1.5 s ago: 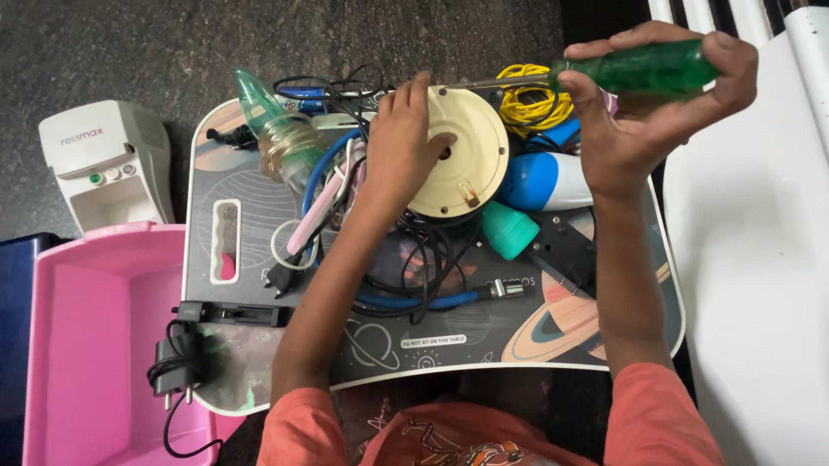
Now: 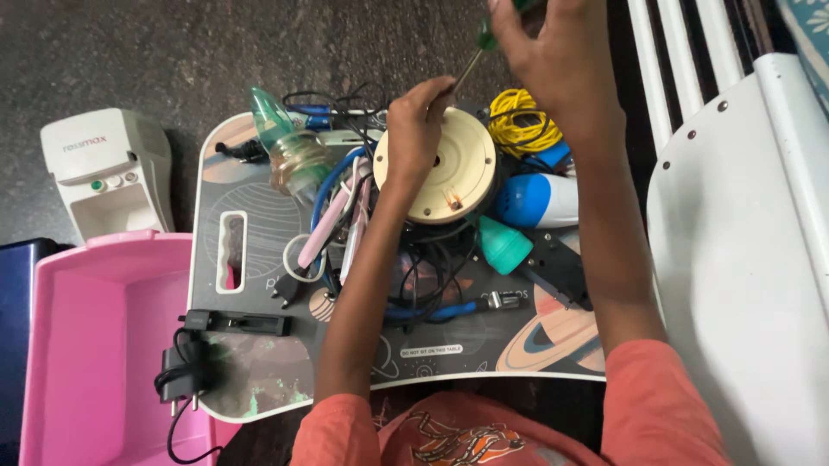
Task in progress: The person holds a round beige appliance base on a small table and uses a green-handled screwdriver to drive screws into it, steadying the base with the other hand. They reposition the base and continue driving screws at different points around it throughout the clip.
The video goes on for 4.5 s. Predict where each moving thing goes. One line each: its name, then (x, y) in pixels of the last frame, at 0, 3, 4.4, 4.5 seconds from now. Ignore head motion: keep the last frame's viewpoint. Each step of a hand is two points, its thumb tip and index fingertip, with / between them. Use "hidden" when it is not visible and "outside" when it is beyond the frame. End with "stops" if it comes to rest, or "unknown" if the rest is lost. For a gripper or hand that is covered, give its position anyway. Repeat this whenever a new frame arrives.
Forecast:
round beige appliance base: (434, 163) (432, 157) (479, 154) (479, 153)
green-handled screwdriver: (487, 39) (533, 288) (607, 261) (606, 262)
left hand: (447, 99)/(450, 80) (417, 146)/(394, 139) (464, 157)/(450, 109) (465, 156)/(452, 105)
right hand: (500, 11)/outside (542, 309)/(547, 283) (619, 284)/(631, 268) (616, 286)/(629, 271)

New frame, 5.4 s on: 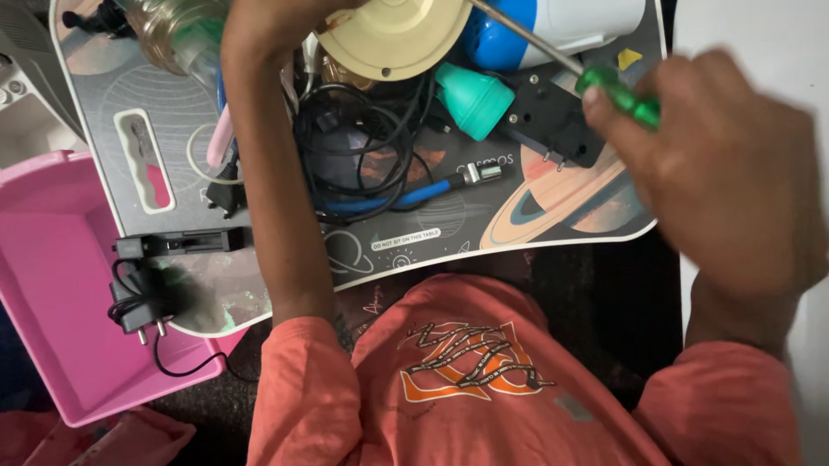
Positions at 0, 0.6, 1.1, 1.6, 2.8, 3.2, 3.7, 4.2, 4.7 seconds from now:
round beige appliance base: hidden (354, 25) (360, 39) (366, 55) (368, 36) (372, 24) outside outside outside
green-handled screwdriver: (589, 78) (524, 53) (574, 59) (544, 133) (546, 116) (545, 95) (503, 11) outside outside
right hand: (621, 126)/(592, 94) (530, 79)/(553, 78) (604, 70)/(613, 87) (579, 142)/(552, 140) (558, 147)/(558, 106) (565, 146)/(554, 98) (526, 60)/(499, 18) (489, 36)/outside outside

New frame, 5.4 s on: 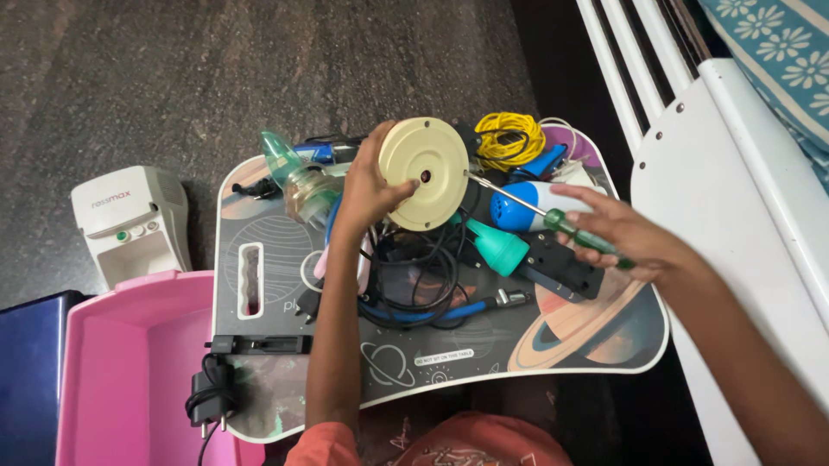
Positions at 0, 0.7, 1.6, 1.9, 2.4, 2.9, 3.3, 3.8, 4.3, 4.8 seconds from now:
round beige appliance base: (424, 175) (431, 174) (441, 168) (442, 169) (439, 169) (438, 163) (435, 157) stops
green-handled screwdriver: (552, 219) (579, 156) (627, 98) (653, 119) (640, 112) (628, 128) (627, 153) (593, 120) (606, 166) (606, 175)
left hand: (414, 184)/(390, 122) (433, 168)/(409, 125) (485, 188)/(466, 118) (487, 189)/(467, 120) (486, 189)/(465, 119) (486, 187)/(471, 114) (483, 178)/(469, 92) (481, 176)/(466, 95) stops
right hand: (571, 218)/(553, 189) (604, 178)/(613, 156) (685, 65)/(748, 27) (722, 94)/(778, 60) (701, 89)/(757, 66) (710, 119)/(714, 98) (709, 145)/(675, 157) (662, 107)/(648, 106) (662, 158)/(657, 149) (654, 182)/(643, 166)

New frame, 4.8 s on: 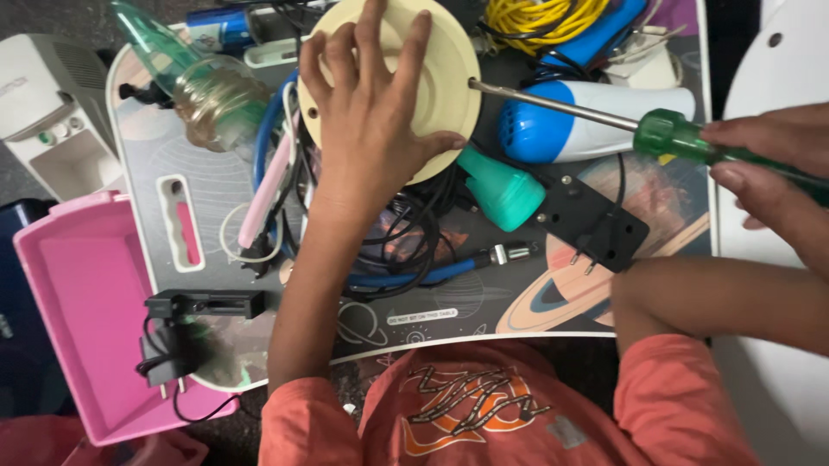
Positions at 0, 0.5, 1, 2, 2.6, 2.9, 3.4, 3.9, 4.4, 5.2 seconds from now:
green-handled screwdriver: (658, 132) (578, 82) (581, 167) (544, 158) (530, 123) (519, 114) (532, 128) (531, 117) (540, 119) (567, 129)
left hand: (454, 146)/(422, 13) (444, 154)/(413, 18) (440, 175)/(403, 61) (488, 148)/(492, 122) (477, 121)/(456, 108) (462, 111)/(438, 104) (466, 118)/(447, 109) (465, 118)/(449, 105) (466, 126)/(459, 103) (471, 130)/(469, 98)
right hand: (731, 163)/(725, 123) (615, 126)/(594, 71) (603, 194)/(615, 132) (543, 253)/(577, 173) (509, 198)/(519, 46) (543, 253)/(544, 142) (622, 223)/(592, 172) (591, 193)/(629, 119) (589, 132)/(679, 143) (667, 182)/(738, 121)

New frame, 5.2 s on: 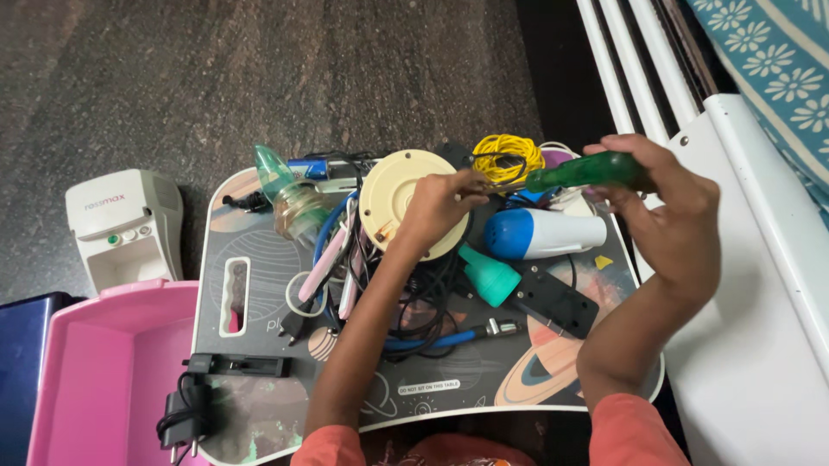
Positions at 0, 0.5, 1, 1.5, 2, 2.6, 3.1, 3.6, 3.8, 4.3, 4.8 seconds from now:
green-handled screwdriver: (544, 180) (551, 193) (556, 202) (553, 192) (557, 189) (560, 187) (558, 190) (564, 171) (566, 169) (573, 177) (543, 235)
left hand: (484, 200)/(483, 181) (480, 208)/(477, 195) (482, 209)/(480, 198) (485, 203)/(481, 191) (487, 206)/(484, 194) (487, 206)/(483, 196) (486, 209)/(481, 197) (473, 194)/(467, 186) (475, 207)/(474, 194) (479, 208)/(484, 198) (423, 202)/(386, 178)
right hand: (596, 184)/(611, 143) (613, 195)/(627, 165) (623, 211)/(640, 189) (684, 308)/(703, 306) (654, 341)/(670, 341) (645, 347)/(659, 349) (645, 348)/(659, 351) (597, 178)/(615, 167) (570, 178)/(579, 144) (613, 175)/(636, 147) (539, 253)/(546, 218)

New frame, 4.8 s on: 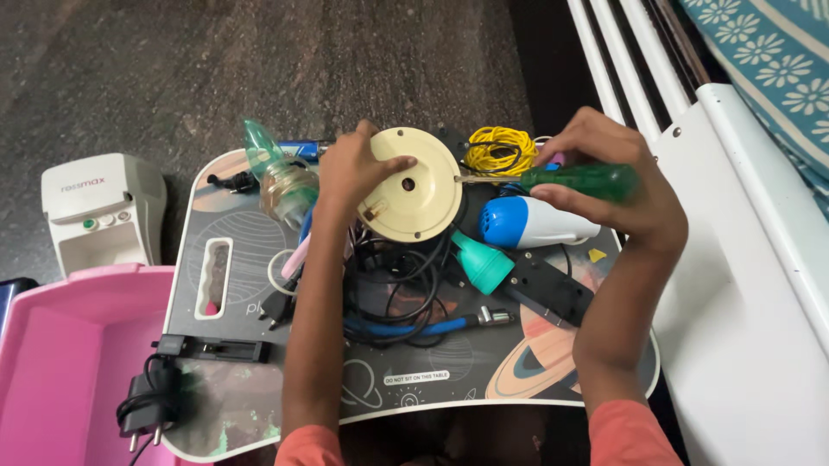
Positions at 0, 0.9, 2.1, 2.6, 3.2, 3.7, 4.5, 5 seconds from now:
green-handled screwdriver: (541, 180) (583, 182) (576, 182) (572, 177) (573, 180) (560, 185) (509, 197) (507, 202)
left hand: (412, 166)/(373, 142) (409, 154)/(378, 132) (418, 164)/(393, 128) (416, 163)/(391, 127) (416, 162)/(389, 127) (414, 162)/(387, 128) (406, 167)/(377, 134) (398, 169)/(368, 135)
right hand: (537, 200)/(546, 161) (570, 185)/(566, 166) (586, 182)/(568, 166) (581, 193)/(562, 171) (579, 189)/(563, 166) (562, 197)/(547, 173) (481, 203)/(481, 215) (480, 196)/(480, 206)

